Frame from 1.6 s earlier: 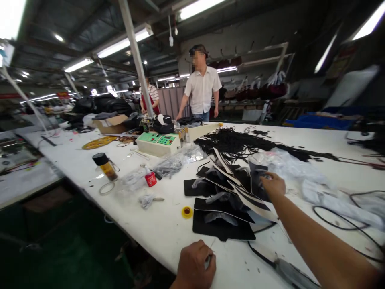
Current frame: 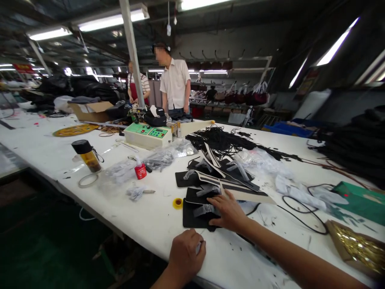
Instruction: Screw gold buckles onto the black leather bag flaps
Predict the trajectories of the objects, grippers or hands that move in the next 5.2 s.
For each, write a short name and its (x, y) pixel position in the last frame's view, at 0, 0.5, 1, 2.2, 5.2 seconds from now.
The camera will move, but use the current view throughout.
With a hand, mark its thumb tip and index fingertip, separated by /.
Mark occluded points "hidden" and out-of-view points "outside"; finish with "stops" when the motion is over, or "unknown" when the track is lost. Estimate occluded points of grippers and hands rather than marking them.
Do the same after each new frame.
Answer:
stack of black leather bag flaps: (206, 207) (221, 163) (214, 170) (219, 174) (219, 174)
right hand: (212, 216)/(206, 200) (232, 163)/(230, 161) (218, 178)/(214, 170) (157, 171)/(157, 171) (132, 169)/(134, 168)

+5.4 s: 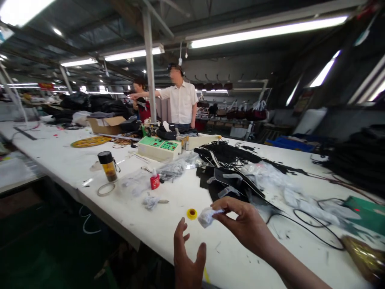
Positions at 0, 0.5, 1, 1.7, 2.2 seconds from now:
small white plastic bag: (209, 216) (236, 243) (247, 235) (217, 191) (211, 175)
left hand: (198, 238)/(184, 220) (242, 245)/(236, 238) (249, 238)/(240, 225) (210, 187)/(200, 184) (205, 179)/(203, 183)
right hand: (214, 214)/(213, 215) (244, 248)/(239, 241) (255, 232)/(252, 240) (216, 174)/(217, 180) (213, 157)/(214, 165)

